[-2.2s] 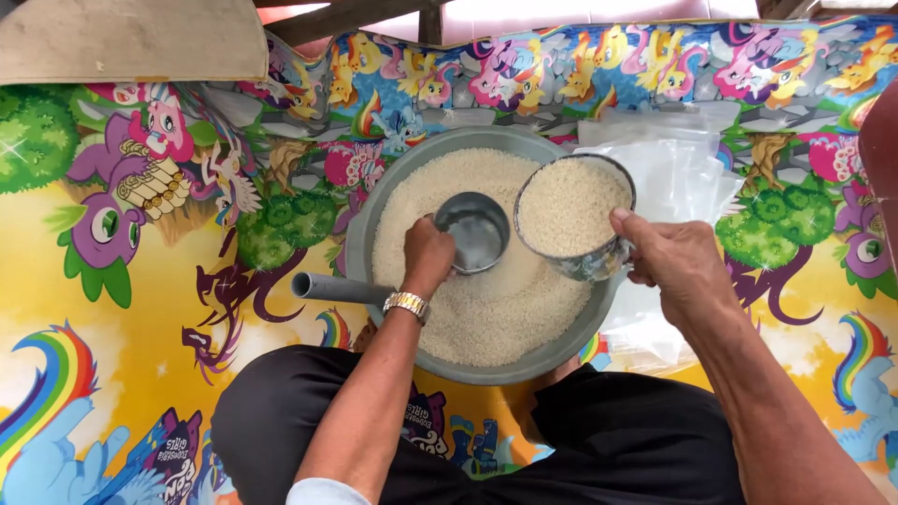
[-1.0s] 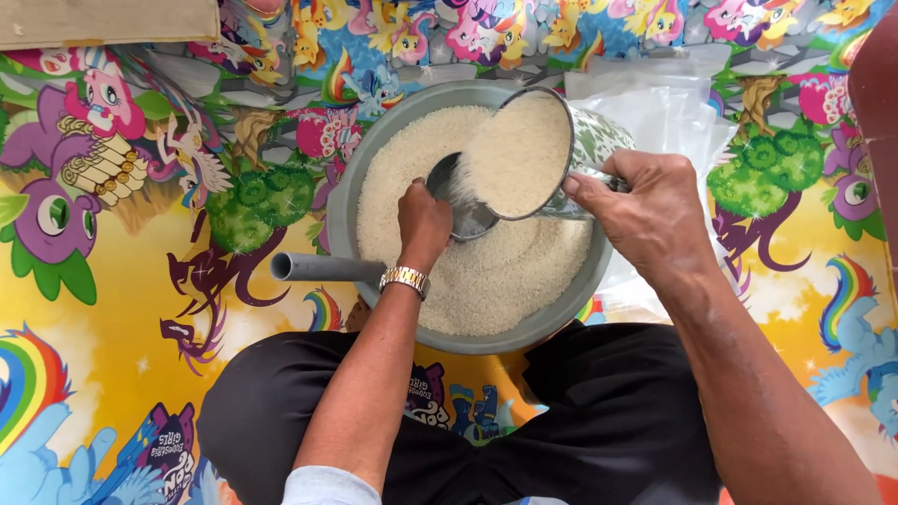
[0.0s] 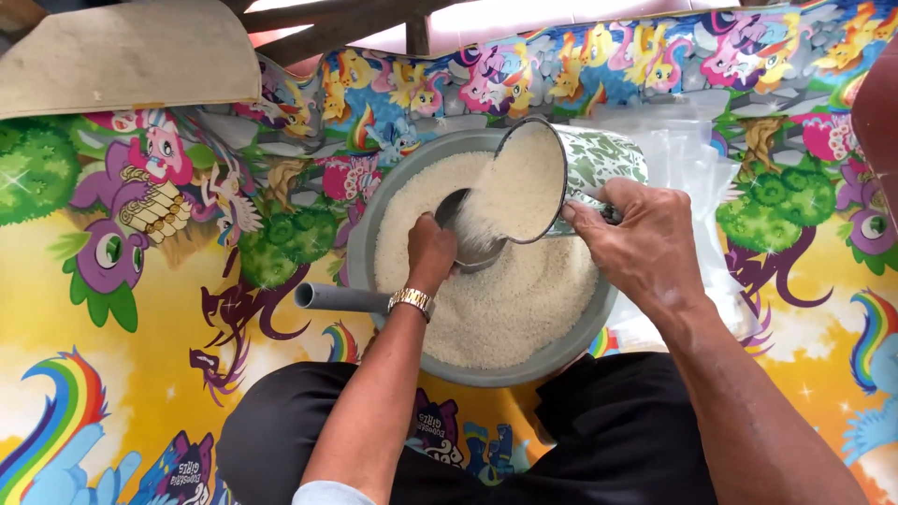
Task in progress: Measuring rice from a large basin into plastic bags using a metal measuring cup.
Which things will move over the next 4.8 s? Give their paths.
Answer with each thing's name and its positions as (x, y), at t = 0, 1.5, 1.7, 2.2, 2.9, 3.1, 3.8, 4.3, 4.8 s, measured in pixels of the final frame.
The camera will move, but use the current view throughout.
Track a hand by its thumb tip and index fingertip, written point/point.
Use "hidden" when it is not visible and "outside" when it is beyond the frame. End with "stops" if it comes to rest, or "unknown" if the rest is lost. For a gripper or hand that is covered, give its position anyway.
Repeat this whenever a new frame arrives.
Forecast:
green and white enamel mug: (568, 180) (553, 164) (554, 160) (563, 149) (549, 144) (552, 143) (560, 140) (550, 139) (561, 137)
left hand: (442, 237)/(434, 223) (309, 195)/(321, 203) (308, 197)/(319, 203) (316, 201)/(323, 212) (320, 202)/(329, 209) (320, 204)/(329, 208) (312, 199)/(322, 207) (306, 198)/(315, 210) (305, 202)/(314, 209)
right hand: (577, 200)/(587, 216) (557, 194)/(577, 210) (557, 191)/(577, 206) (557, 191)/(593, 215) (547, 191)/(586, 216) (547, 188)/(589, 216) (556, 188)/(592, 210) (545, 186)/(583, 209) (557, 182)/(593, 205)

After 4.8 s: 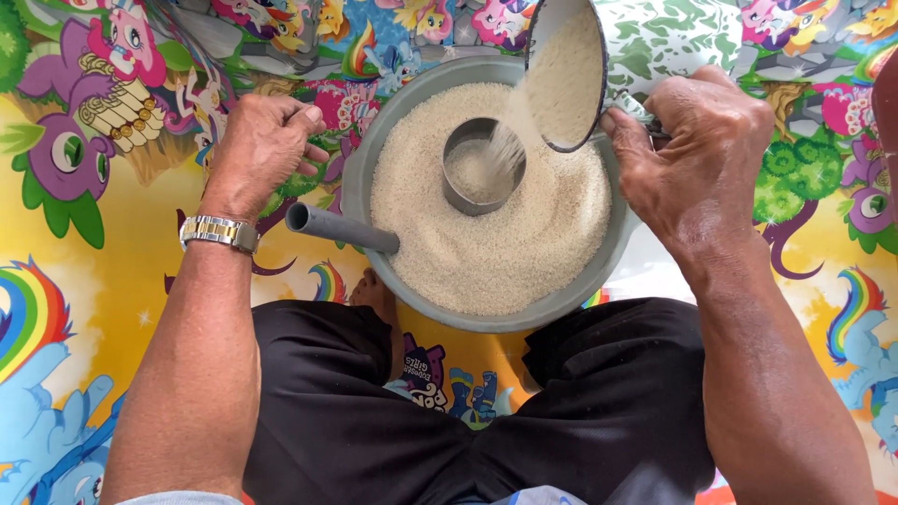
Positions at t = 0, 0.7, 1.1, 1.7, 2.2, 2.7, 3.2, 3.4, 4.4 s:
green and white enamel mug: (627, 59) (609, 60) (615, 56) (622, 55) (607, 57) (614, 47) stops
right hand: (610, 115)/(653, 143) (595, 120)/(643, 150) (600, 116)/(644, 141) (605, 111)/(649, 143) (588, 111)/(638, 142) (593, 107)/(644, 142) (596, 116)/(632, 142) (594, 117)/(628, 142) (591, 108)/(624, 137)

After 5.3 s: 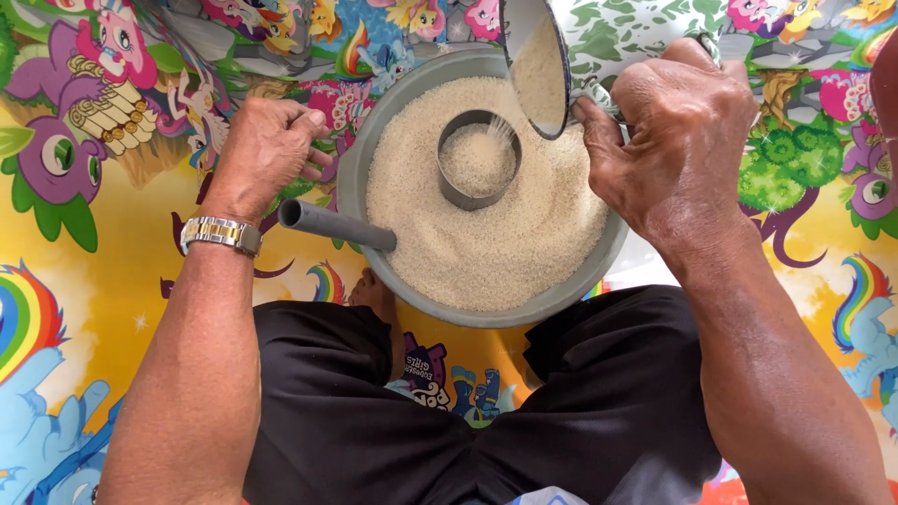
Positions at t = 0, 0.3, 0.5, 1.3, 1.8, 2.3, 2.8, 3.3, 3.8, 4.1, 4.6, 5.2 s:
green and white enamel mug: (603, 45) (597, 44) (595, 44) (595, 45) (588, 47) (598, 46) (595, 46) (588, 46) (579, 47) (570, 48) (575, 49) (565, 55)
right hand: (591, 107)/(620, 129) (587, 104)/(620, 131) (586, 104)/(617, 132) (592, 100)/(622, 124) (582, 103)/(614, 123) (591, 95)/(623, 115) (587, 96)/(622, 118) (580, 95)/(611, 115) (572, 93)/(603, 116) (563, 98)/(597, 120) (573, 93)/(592, 116) (563, 99)/(593, 126)

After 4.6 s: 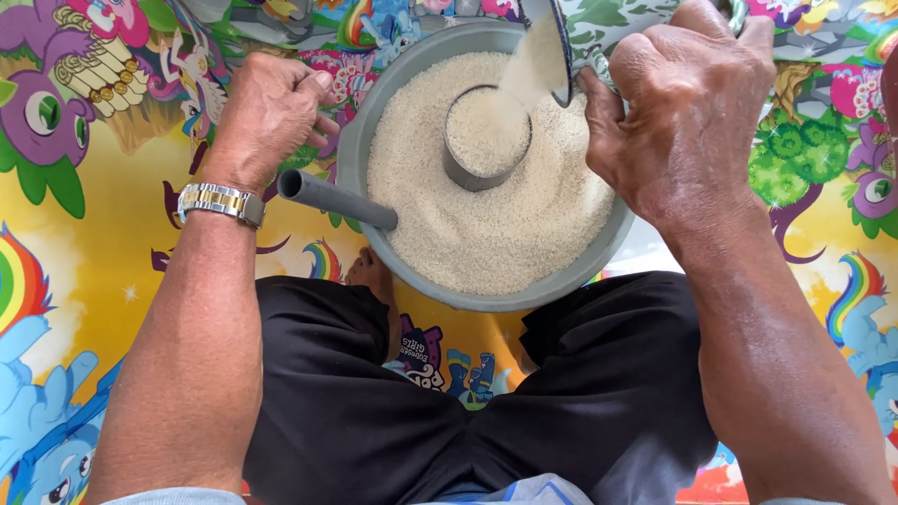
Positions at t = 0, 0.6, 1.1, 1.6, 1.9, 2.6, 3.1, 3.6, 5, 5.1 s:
green and white enamel mug: (600, 24) (590, 32) (613, 38) (604, 38) (626, 52) (717, 114) (652, 133) stops
gray plastic pipe: (338, 201) (338, 201) (338, 201) (338, 201) (338, 201) (338, 201) (339, 190) (338, 189) (447, 89) (445, 93)
left hand: (324, 82)/(332, 104) (336, 84)/(340, 107) (337, 84)/(341, 105) (342, 84)/(345, 107) (345, 80)/(349, 103) (362, 177)/(341, 166) (345, 194)/(340, 193) (337, 183)/(333, 187) (386, 101)/(381, 88) (389, 104)/(379, 92)
right hand: (597, 71)/(619, 95) (587, 76)/(620, 105) (611, 83)/(632, 115) (591, 69)/(618, 100) (591, 81)/(619, 118) (735, 141)/(752, 170) (662, 183)/(646, 195) (725, 196)/(726, 187) (545, 85)/(528, 60) (546, 84)/(527, 62)

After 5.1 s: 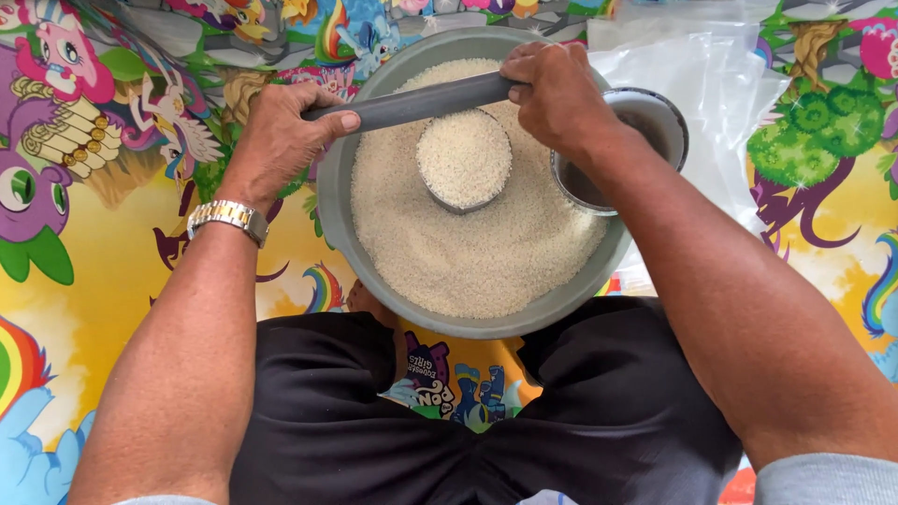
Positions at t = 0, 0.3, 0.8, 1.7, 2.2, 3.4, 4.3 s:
gray plastic pipe: (421, 102) (423, 114) (428, 122) (430, 130) (432, 132) (434, 142) (435, 150)
left hand: (356, 126)/(347, 114) (364, 141)/(356, 135) (367, 148)/(359, 142) (371, 157)/(362, 150) (370, 159)/(363, 154) (372, 168)/(366, 166) (372, 172)/(364, 174)
right hand: (519, 85)/(497, 65) (524, 96)/(500, 76) (528, 101)/(507, 95) (530, 110)/(518, 114) (531, 112)/(523, 119) (539, 123)/(522, 123) (542, 131)/(516, 121)

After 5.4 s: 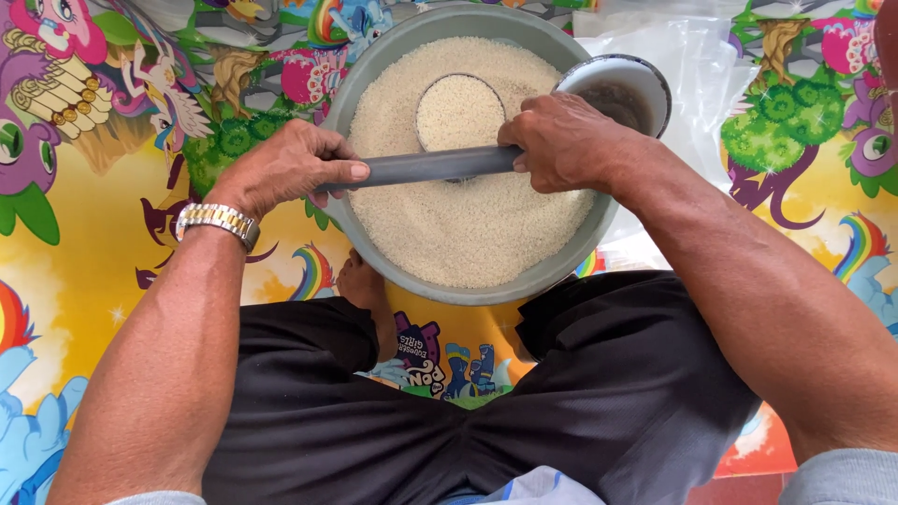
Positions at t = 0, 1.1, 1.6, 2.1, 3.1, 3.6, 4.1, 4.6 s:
gray plastic pipe: (427, 166) (219, 178) hidden hidden (443, 329) stops
clear plastic bag: hidden hidden hidden (677, 159) (703, 115) (737, 60) outside (369, 93)
left hand: (367, 178)/(357, 178) (257, 176)/(256, 173) (377, 270)/(365, 264) (398, 247)/(397, 257) (528, 53)/(534, 43) (495, 18)/(500, 22) outside (319, 95)/(323, 72)
right hand: (533, 167)/(514, 158) (559, 10)/outside outside/(894, 140) (668, 216)/(690, 238) unknown

